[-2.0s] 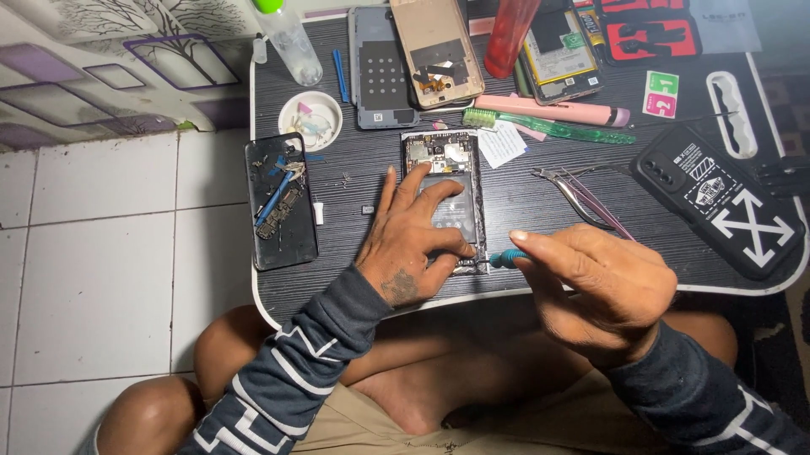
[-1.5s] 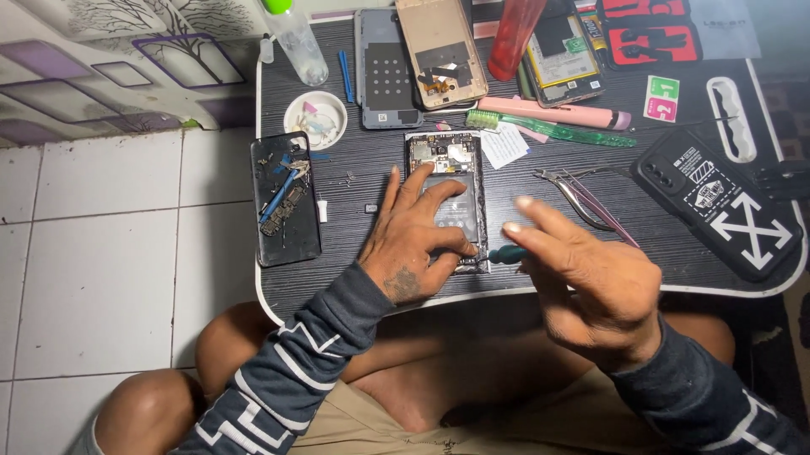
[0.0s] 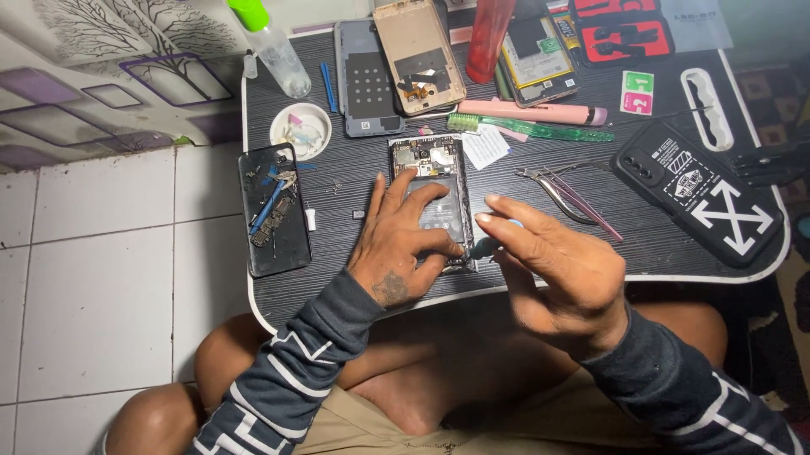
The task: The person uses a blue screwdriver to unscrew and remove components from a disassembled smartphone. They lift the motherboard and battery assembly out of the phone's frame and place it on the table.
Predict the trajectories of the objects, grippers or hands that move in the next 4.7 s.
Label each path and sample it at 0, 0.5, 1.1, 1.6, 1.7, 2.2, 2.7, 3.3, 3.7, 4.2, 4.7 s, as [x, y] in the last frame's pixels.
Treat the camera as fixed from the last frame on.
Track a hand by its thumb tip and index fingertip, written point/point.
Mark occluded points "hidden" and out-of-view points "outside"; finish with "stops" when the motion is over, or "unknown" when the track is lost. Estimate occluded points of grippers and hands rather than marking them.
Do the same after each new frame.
blue screwdriver: [485, 248] [478, 256] [483, 254] [488, 253] [506, 244] [571, 205] [567, 208] [578, 212] [583, 215] [581, 213] [575, 219]
left hand: [439, 254]/[456, 258] [439, 254]/[454, 256] [440, 254]/[457, 258] [439, 252]/[457, 258] [442, 254]/[456, 258] [443, 255]/[459, 256] [444, 260]/[467, 251] [381, 262]/[397, 259] [379, 275]/[395, 268] [411, 281]/[417, 260] [417, 283]/[418, 268]
right hand: [513, 245]/[486, 222] [505, 255]/[479, 241] [505, 247]/[492, 233] [492, 247]/[490, 229] [513, 239]/[525, 208] [600, 191]/[643, 137] [593, 196]/[633, 146] [606, 198]/[654, 149] [604, 202]/[659, 151] [604, 198]/[656, 145] [603, 200]/[652, 147]

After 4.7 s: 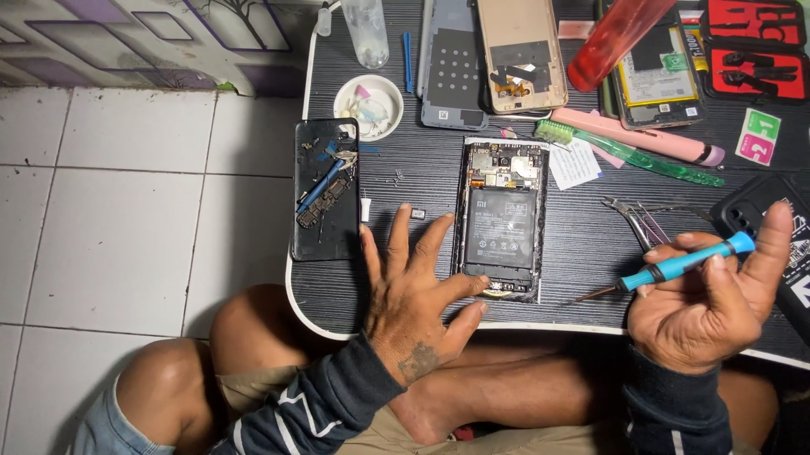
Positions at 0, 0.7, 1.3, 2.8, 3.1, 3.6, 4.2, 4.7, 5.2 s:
blue screwdriver: [666, 270] [577, 202] [525, 180] [619, 181] [620, 184] [622, 189] [622, 192] [622, 199] [625, 200]
left hand: [479, 308]/[483, 292] [442, 297]/[441, 275] [426, 283]/[430, 268] [518, 200]/[510, 195] [512, 196]/[509, 200] [508, 204]/[504, 208] [507, 203]/[503, 212] [507, 197]/[505, 213] [509, 205]/[510, 219]
right hand: [715, 261]/[783, 209] [606, 201]/[645, 163] [542, 165]/[561, 124] [671, 175]/[713, 115] [674, 178]/[715, 117] [668, 188]/[728, 122] [667, 193]/[720, 128] [656, 198]/[722, 141] [623, 193]/[718, 152]

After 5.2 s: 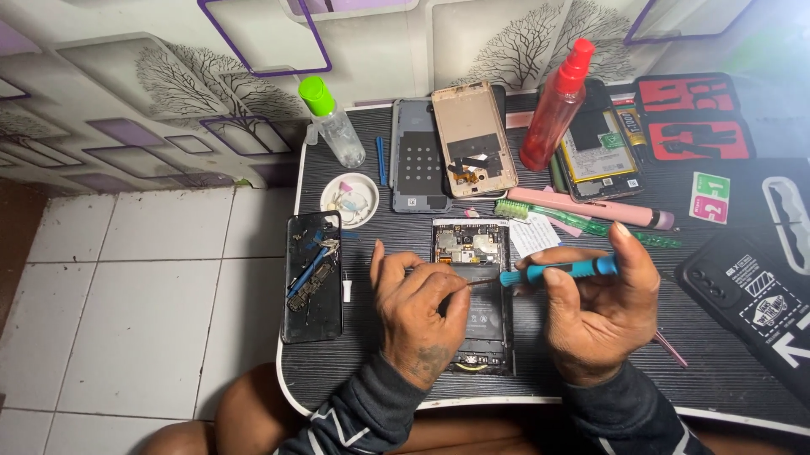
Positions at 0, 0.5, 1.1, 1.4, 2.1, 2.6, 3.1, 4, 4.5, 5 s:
blue screwdriver: [552, 272] [556, 271] [557, 273] [551, 275] [569, 269] [567, 265] [541, 318] [512, 329] [542, 317] [547, 316]
left hand: [462, 278]/[462, 292] [464, 279]/[466, 291] [464, 282]/[467, 295] [463, 280]/[463, 296] [460, 290]/[462, 292] [471, 313]/[465, 297] [419, 338]/[449, 334] [406, 348]/[444, 350] [432, 367]/[442, 349] [425, 365]/[442, 320]
right hand: [553, 265]/[617, 228] [571, 259]/[635, 225] [571, 264]/[637, 229] [559, 267]/[621, 234] [593, 255]/[659, 207] [594, 249]/[649, 196] [558, 306]/[603, 254] [524, 316]/[563, 278] [558, 300]/[601, 253] [564, 301]/[608, 250]

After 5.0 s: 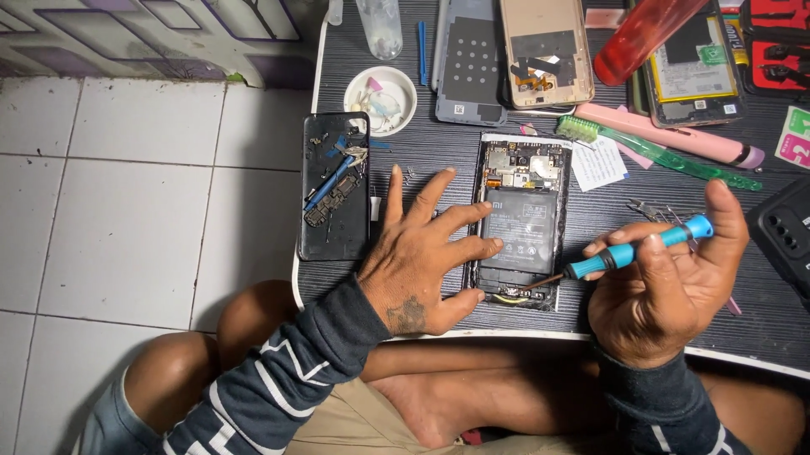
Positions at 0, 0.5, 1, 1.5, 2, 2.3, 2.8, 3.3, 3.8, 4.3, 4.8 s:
blue screwdriver: [620, 255] [615, 258] [609, 261] [616, 253] [613, 258] [608, 265] [611, 264] [624, 253] [634, 227] [633, 210] [662, 215]
left hand: [470, 298]/[496, 252] [475, 294]/[493, 256] [473, 294]/[492, 254] [461, 265]/[490, 253] [490, 264]/[487, 253] [492, 268]/[486, 253] [491, 271]/[490, 251] [485, 261]/[492, 249] [464, 216]/[479, 207] [489, 250]/[480, 211] [581, 288]/[517, 168]
right hand: [651, 240]/[714, 186] [645, 241]/[707, 186] [639, 248]/[705, 199] [648, 242]/[718, 189] [645, 249]/[712, 194] [640, 251]/[709, 200] [645, 249]/[707, 198] [653, 233]/[702, 185] [670, 218]/[694, 182] [668, 218]/[691, 206] [681, 236]/[704, 229]

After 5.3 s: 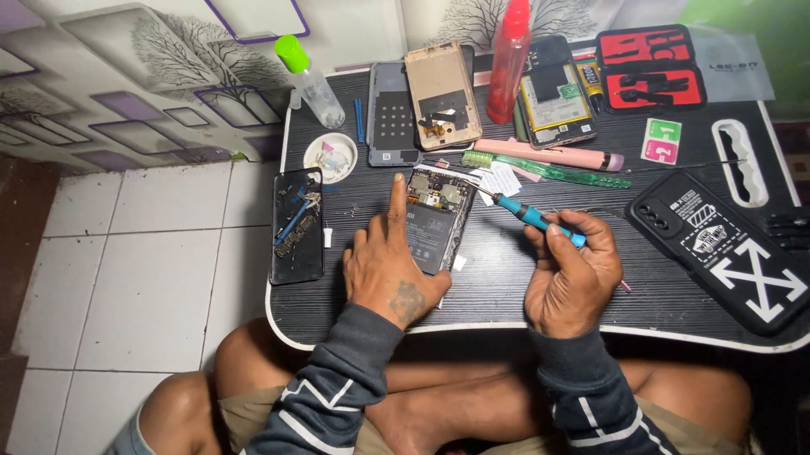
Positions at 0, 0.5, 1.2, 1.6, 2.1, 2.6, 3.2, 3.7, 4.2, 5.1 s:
blue screwdriver: [532, 216] [524, 219] [454, 222] [473, 214] stops
opened smartphone with motherboard and battery: [430, 227] [409, 222] [408, 224] [368, 213] [391, 214] [454, 217] [474, 189] [454, 225] [444, 253] [440, 266]
black and gold printed packet: [461, 233] [417, 238] stops
left hand: [441, 277]/[393, 174] [411, 267]/[360, 166] [408, 278]/[343, 171] [369, 267]/[285, 155] [379, 267]/[317, 154] [417, 265]/[445, 159] [414, 165]/[398, 131] [439, 190]/[436, 158] [436, 186]/[436, 189] [437, 193]/[442, 188]
right hand: [552, 228]/[568, 217] [556, 228]/[568, 207] [489, 231]/[494, 202] [490, 242]/[478, 217] [490, 238]/[484, 218] [510, 178]/[478, 160] [513, 189]/[518, 158] [459, 198]/[441, 202] [441, 223]/[465, 241] [445, 219]/[487, 231]

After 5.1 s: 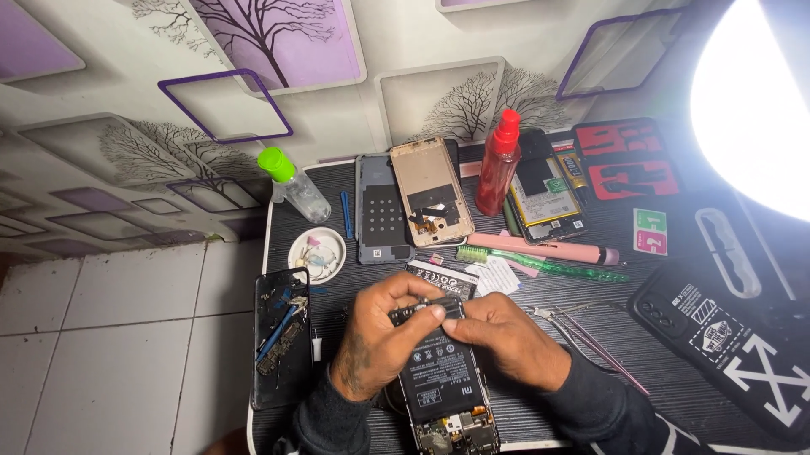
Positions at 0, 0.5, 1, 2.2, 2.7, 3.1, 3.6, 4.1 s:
blue screwdriver: [499, 384] [499, 384] [440, 358] [477, 329] [536, 304] [563, 291] [541, 301] [496, 278]
opened smartphone with motherboard and battery: [443, 377] [361, 422] [368, 424] [383, 419] [396, 373] [427, 349] [444, 351] [458, 360]
left hand: [440, 311]/[443, 302] [328, 372]/[325, 357] [334, 374]/[330, 362] [349, 369]/[347, 359] [359, 322]/[354, 313] [389, 308]/[380, 297] [415, 304]/[404, 290] [429, 313]/[415, 302]
right hand: [446, 326]/[491, 338] [480, 314]/[482, 306] [464, 358]/[473, 333] [512, 328]/[496, 303] [564, 302]/[554, 280] [586, 293]/[585, 274] [570, 264]/[557, 260] [532, 242]/[522, 240]

